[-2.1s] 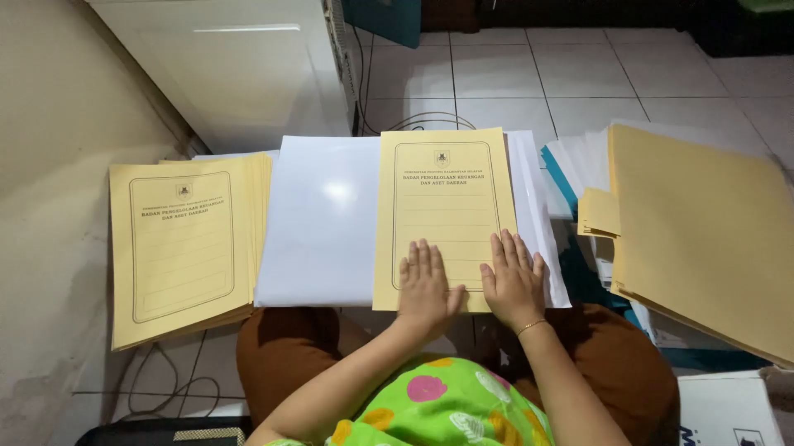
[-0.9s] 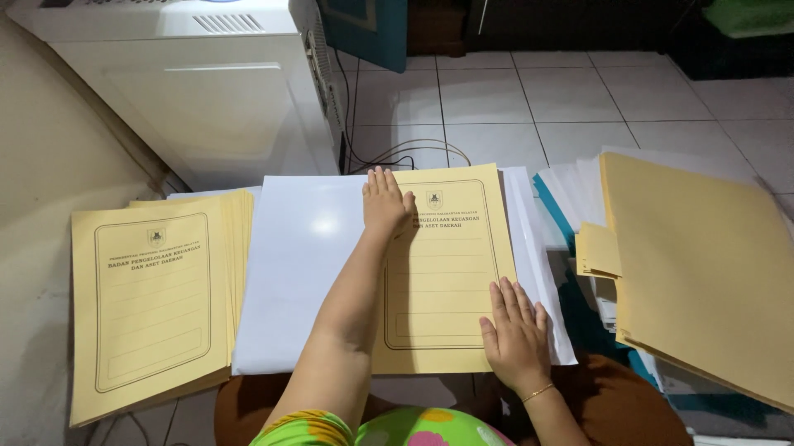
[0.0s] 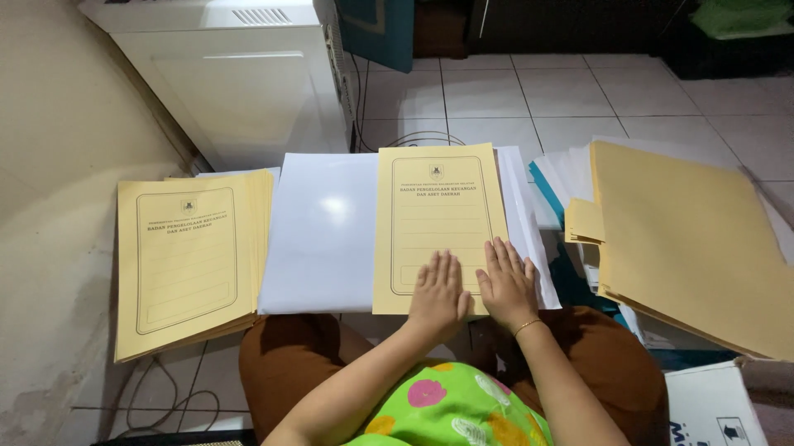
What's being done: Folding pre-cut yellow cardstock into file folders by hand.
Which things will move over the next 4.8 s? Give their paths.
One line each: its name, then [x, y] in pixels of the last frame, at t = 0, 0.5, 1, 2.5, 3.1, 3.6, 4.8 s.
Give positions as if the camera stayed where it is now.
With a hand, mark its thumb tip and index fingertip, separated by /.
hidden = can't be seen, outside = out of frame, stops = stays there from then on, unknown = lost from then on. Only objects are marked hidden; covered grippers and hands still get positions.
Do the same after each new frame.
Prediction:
yellow cardstock file folder: [440, 227] [442, 233] [444, 240] [443, 223] [443, 226] [363, 223] [197, 250]
left hand: [468, 292]/[454, 260] [421, 249]/[399, 225] [419, 182]/[397, 162] [420, 280]/[409, 249] [380, 295]/[363, 288] [298, 307]/[290, 292] [399, 260]/[385, 233]
right hand: [478, 272]/[487, 245] [481, 278]/[489, 249] [485, 279]/[496, 247] [463, 274]/[469, 249] [510, 297]/[523, 284] [433, 287]/[439, 257] [493, 243]/[502, 226]

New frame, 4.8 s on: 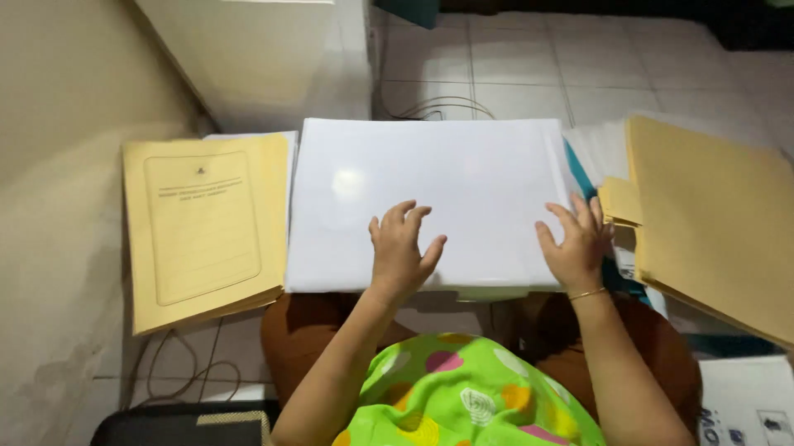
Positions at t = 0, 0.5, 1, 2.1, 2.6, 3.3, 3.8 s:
yellow cardstock file folder: [720, 221] [752, 215] [732, 192] [458, 201] [453, 190] [435, 185] [438, 183]
left hand: [442, 240]/[428, 210] [627, 252]/[605, 234] [606, 187]/[581, 186] [441, 252]/[415, 226] [447, 240]/[415, 204] stops
right hand: [536, 225]/[547, 207] [629, 268]/[659, 245] [650, 279]/[644, 256] [597, 246]/[599, 222] [576, 249]/[599, 232] [516, 128]/[545, 120] [531, 222]/[567, 198]

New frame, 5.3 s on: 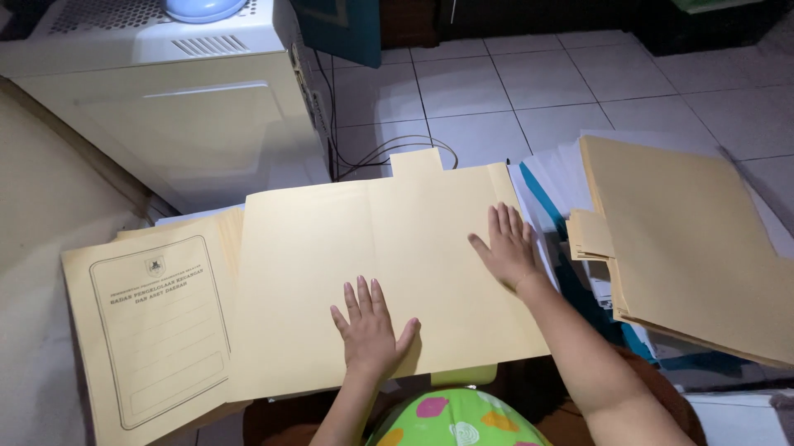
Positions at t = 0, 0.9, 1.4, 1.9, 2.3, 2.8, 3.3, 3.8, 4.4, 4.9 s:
right hand: [473, 238]/[495, 208] [524, 324]/[561, 296] [487, 311]/[509, 280] [454, 182]/[477, 169] [495, 335]/[526, 297] [461, 190]/[486, 176] [490, 310]/[516, 279] [465, 212]/[490, 193] [499, 323]/[521, 285] [462, 186]/[486, 171]

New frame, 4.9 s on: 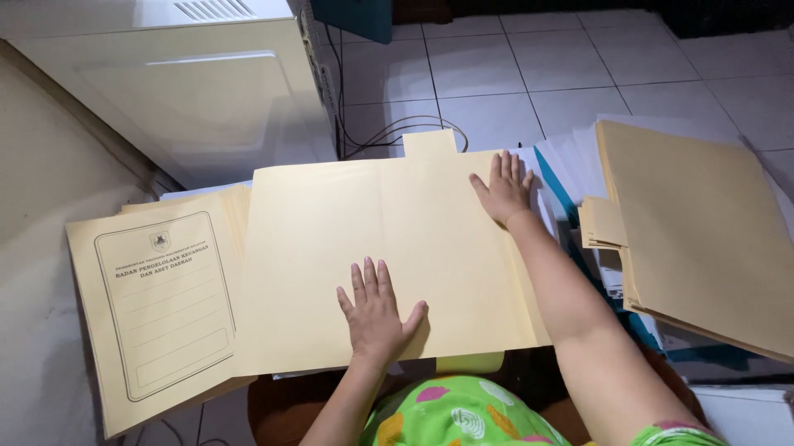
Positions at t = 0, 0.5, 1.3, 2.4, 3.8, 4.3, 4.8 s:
left hand: [423, 301]/[381, 265] [421, 301]/[379, 264] [423, 302]/[379, 265] [407, 297]/[379, 266] [415, 164]/[390, 169] [421, 161]/[391, 159] [443, 163]/[428, 140]
right hand: [470, 172]/[496, 156] [492, 278]/[513, 246] [502, 354]/[526, 314] [430, 302]/[442, 269] [451, 296]/[465, 260] stops

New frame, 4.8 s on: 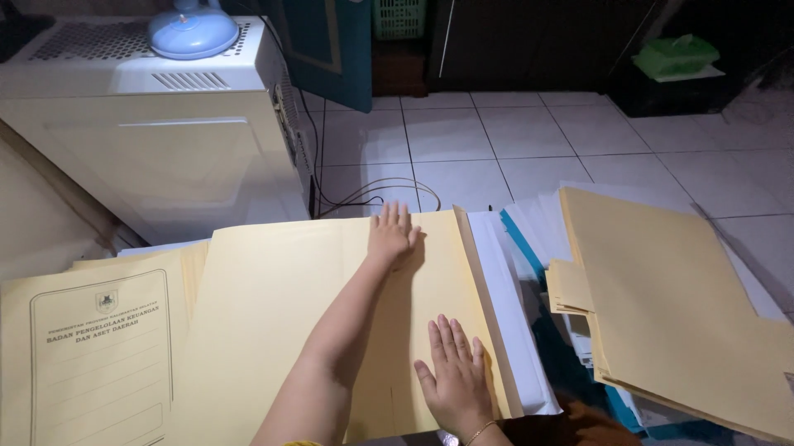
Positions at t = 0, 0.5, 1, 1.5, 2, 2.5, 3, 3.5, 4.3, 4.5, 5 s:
yellow cardstock file folder: [344, 327] [345, 327] [346, 326] [345, 327] [345, 323] [341, 321] [349, 319] [348, 312] [353, 331] [391, 337] [420, 314]
left hand: [416, 226]/[402, 204] [435, 234]/[424, 211] [437, 238]/[429, 213] [374, 291]/[346, 266] [377, 352]/[355, 317] [375, 280]/[356, 254] [375, 369]/[355, 332] [371, 270]/[349, 246] [231, 367]/[228, 339] [404, 435]/[376, 344] [411, 359]/[381, 315]
right hand: [419, 363]/[433, 324] [421, 362]/[433, 324] [420, 361]/[435, 322] [417, 359]/[432, 322] [418, 359]/[436, 321] [419, 360]/[436, 320] [419, 360]/[436, 321] [422, 360]/[434, 326] [419, 361]/[461, 316] [444, 340]/[474, 309] [516, 317]/[494, 311]

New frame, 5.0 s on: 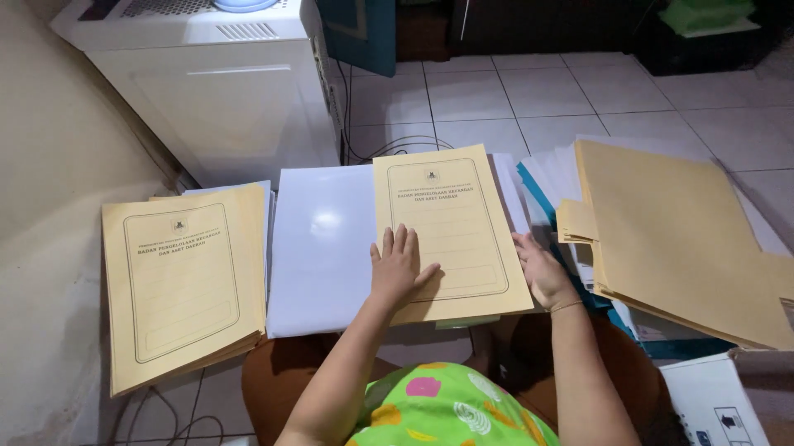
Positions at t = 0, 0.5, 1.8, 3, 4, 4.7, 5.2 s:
right hand: [530, 231]/[511, 233] [442, 194]/[469, 184] [469, 297]/[480, 268] [482, 282]/[495, 254] [459, 190]/[474, 173] [479, 272]/[489, 244] [434, 312]/[441, 277]

